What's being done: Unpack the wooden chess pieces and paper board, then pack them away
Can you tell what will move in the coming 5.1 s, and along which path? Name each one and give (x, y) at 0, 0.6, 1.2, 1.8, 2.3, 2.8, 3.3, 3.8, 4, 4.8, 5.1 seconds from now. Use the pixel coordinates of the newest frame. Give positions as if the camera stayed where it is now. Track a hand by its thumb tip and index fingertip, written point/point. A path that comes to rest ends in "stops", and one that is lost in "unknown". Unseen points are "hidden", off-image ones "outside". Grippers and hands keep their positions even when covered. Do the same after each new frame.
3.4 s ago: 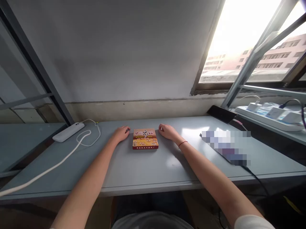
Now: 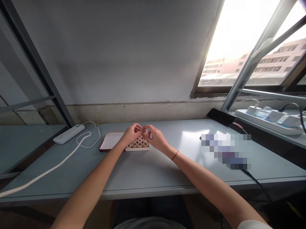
round wooden chess piece: (143, 131) (155, 131) hidden hidden (155, 132) hidden hidden hidden hidden hidden hidden
round wooden chess piece: hidden hidden hidden (131, 127) (156, 124) (156, 130) (156, 130) stops
left hand: (144, 129)/(141, 129) (129, 130)/(130, 132) (129, 133)/(128, 136) (131, 130)/(131, 131) (132, 126)/(133, 125) (127, 132)/(129, 134) (127, 132)/(128, 134) (128, 131)/(129, 133) (128, 131)/(129, 133) (136, 132)/(133, 136) (137, 130)/(134, 133)
right hand: (144, 135)/(142, 129) (154, 131)/(153, 132) (148, 136)/(149, 142) (147, 133)/(147, 134) (156, 128)/(154, 125) (158, 132)/(156, 130) (158, 132)/(156, 130) (156, 130)/(155, 128) (156, 130)/(155, 128) (145, 134)/(146, 134) (146, 133)/(147, 131)

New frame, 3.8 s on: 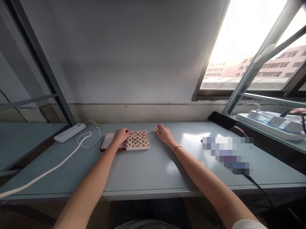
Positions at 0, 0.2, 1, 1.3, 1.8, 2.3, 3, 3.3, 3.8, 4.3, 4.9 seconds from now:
round wooden chess piece: hidden hidden hidden hidden (157, 125) (161, 131) (160, 132) hidden hidden hidden hidden
round wooden chess piece: hidden hidden hidden hidden (143, 127) (143, 129) (165, 126) (161, 130) stops
left hand: (129, 132)/(130, 133) (129, 132)/(130, 133) (138, 132)/(134, 137) (138, 131)/(136, 133) (144, 128)/(143, 128) (144, 132)/(144, 127) (144, 133)/(145, 128) (142, 133)/(144, 129) (141, 133)/(143, 131) (137, 133)/(137, 139) (143, 129)/(141, 132)
right hand: (158, 131)/(157, 129) (158, 131)/(157, 129) (147, 135)/(148, 135) (148, 134)/(148, 133) (158, 128)/(157, 126) (161, 131)/(161, 131) (165, 128)/(164, 127) (162, 131)/(161, 131) (162, 132)/(161, 130) (152, 134)/(149, 134) (150, 134)/(148, 130)

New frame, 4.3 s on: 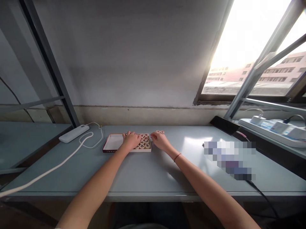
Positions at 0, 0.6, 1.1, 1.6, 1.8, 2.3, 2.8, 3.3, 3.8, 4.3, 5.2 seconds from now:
round wooden chess piece: hidden hidden (164, 126) (166, 134) (166, 134) (166, 134) hidden hidden hidden hidden hidden
round wooden chess piece: hidden hidden (144, 129) (144, 131) (147, 133) (167, 127) (166, 132) stops
round wooden chess piece: hidden hidden hidden hidden hidden hidden hidden hidden hidden (147, 135) (173, 132)
left hand: (139, 135)/(139, 141) (145, 132)/(143, 134) (145, 130)/(144, 130) (145, 134)/(145, 129) (148, 135)/(147, 131) (145, 136)/(145, 133) (142, 135)/(142, 136) (140, 135)/(141, 136) (145, 136)/(144, 141) (147, 134)/(143, 137) (143, 130)/(143, 127)
right hand: (153, 137)/(150, 136) (152, 137)/(150, 132) (165, 129)/(163, 127) (167, 134)/(166, 133) (158, 133)/(158, 131) (165, 130)/(164, 127) (167, 135)/(166, 133) (166, 135)/(166, 132) (155, 138)/(150, 137) (153, 140)/(149, 138) (173, 131)/(173, 131)

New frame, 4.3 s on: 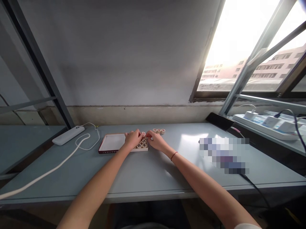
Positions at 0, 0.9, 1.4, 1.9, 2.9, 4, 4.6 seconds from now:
round wooden chess piece: (143, 134) (170, 130) (169, 133) hidden hidden hidden hidden
round wooden chess piece: hidden (139, 127) (145, 131) (154, 127) (167, 131) stops
left hand: (143, 133)/(140, 136) (139, 129)/(139, 126) (145, 132)/(143, 131) (142, 131)/(141, 129) (136, 132)/(138, 132) (130, 138)/(131, 140) (141, 131)/(141, 130)
right hand: (150, 138)/(146, 137) (169, 129)/(169, 129) (148, 136)/(146, 130) (155, 131)/(153, 128) (168, 133)/(168, 131) (143, 148)/(145, 136) (144, 139)/(143, 133)

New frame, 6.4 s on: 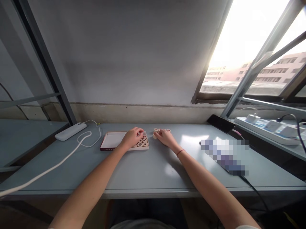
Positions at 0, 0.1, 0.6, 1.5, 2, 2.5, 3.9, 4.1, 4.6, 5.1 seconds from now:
round wooden chess piece: hidden hidden hidden hidden hidden (160, 129) (162, 137) hidden hidden hidden
round wooden chess piece: hidden hidden hidden hidden hidden (140, 129) (163, 134) stops
left hand: (143, 134)/(144, 133) (143, 134)/(144, 133) (143, 135)/(144, 135) (135, 136)/(134, 141) (138, 133)/(137, 134) (143, 129)/(142, 129) (148, 138)/(150, 131) (148, 138)/(150, 133) (147, 138)/(149, 135) (147, 139)/(149, 136)
right hand: (155, 134)/(158, 137) (153, 136)/(157, 135) (156, 137)/(159, 137) (143, 147)/(145, 137) (145, 140)/(146, 132) (160, 129)/(163, 134) (164, 132)/(168, 137) (163, 133)/(167, 138) (161, 137)/(164, 137) (162, 137)/(164, 137)

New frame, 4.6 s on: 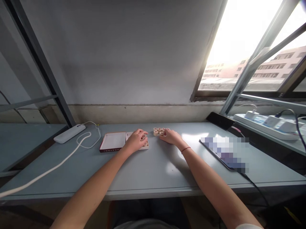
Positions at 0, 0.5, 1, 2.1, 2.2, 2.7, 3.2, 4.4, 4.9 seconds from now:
round wooden chess piece: hidden hidden hidden (141, 132) (145, 132) (165, 129) hidden hidden hidden
round wooden chess piece: hidden hidden hidden hidden hidden (144, 130) (146, 132) (165, 133) (166, 133)
left hand: (147, 138)/(149, 135) (146, 138)/(148, 136) (145, 137)/(146, 136) (142, 131)/(141, 132) (144, 130)/(144, 131) (145, 131)/(145, 130) (149, 135)/(149, 131) (147, 137)/(148, 135) (147, 137)/(148, 136)
right hand: (161, 137)/(164, 136) (162, 136)/(163, 136) (160, 135)/(164, 137) (145, 139)/(145, 134) (146, 136)/(146, 136) (166, 128)/(166, 133) (157, 130)/(161, 137) (163, 135)/(166, 136) (165, 136)/(167, 137)

